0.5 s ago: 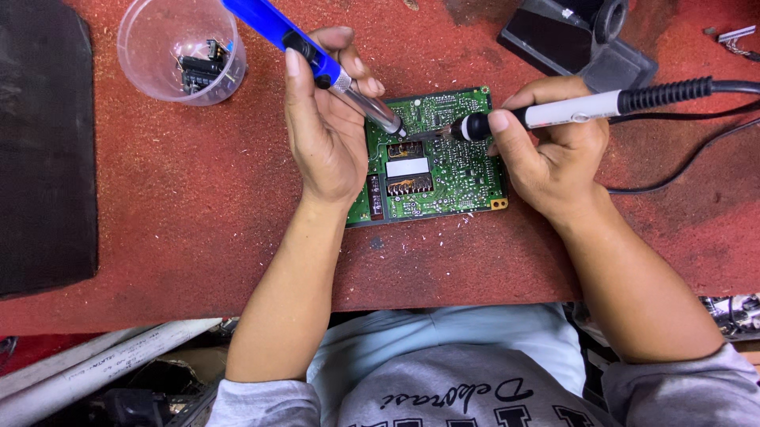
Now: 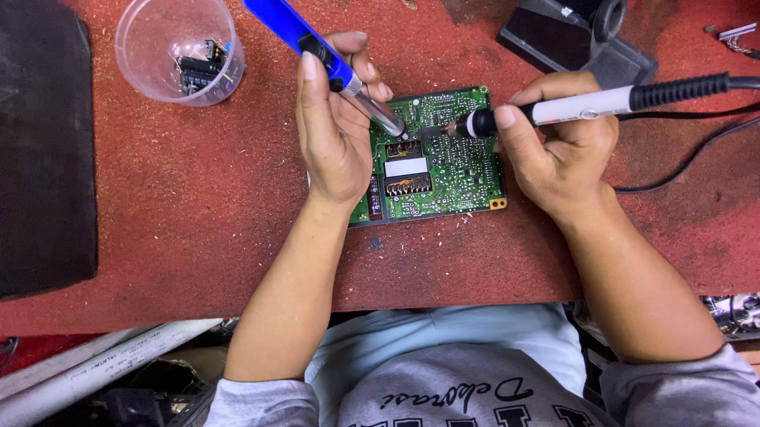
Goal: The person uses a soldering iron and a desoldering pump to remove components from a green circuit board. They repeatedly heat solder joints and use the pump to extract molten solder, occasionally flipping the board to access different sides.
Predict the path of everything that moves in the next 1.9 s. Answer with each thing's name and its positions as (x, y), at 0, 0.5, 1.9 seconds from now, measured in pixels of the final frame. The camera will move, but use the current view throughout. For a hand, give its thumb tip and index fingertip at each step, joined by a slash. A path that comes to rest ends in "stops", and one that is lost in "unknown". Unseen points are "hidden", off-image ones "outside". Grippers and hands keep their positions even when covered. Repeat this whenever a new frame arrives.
blue and silver desoldering pump: (323, 62) (409, 72) (280, 61)
white and black soldering iron: (560, 110) (625, 74) (552, 106)
left hand: (305, 64)/(358, 43) (431, 102)/(437, 66) (248, 52)/(282, 11)
right hand: (505, 107)/(515, 111) (585, 58)/(607, 60) (501, 100)/(509, 106)

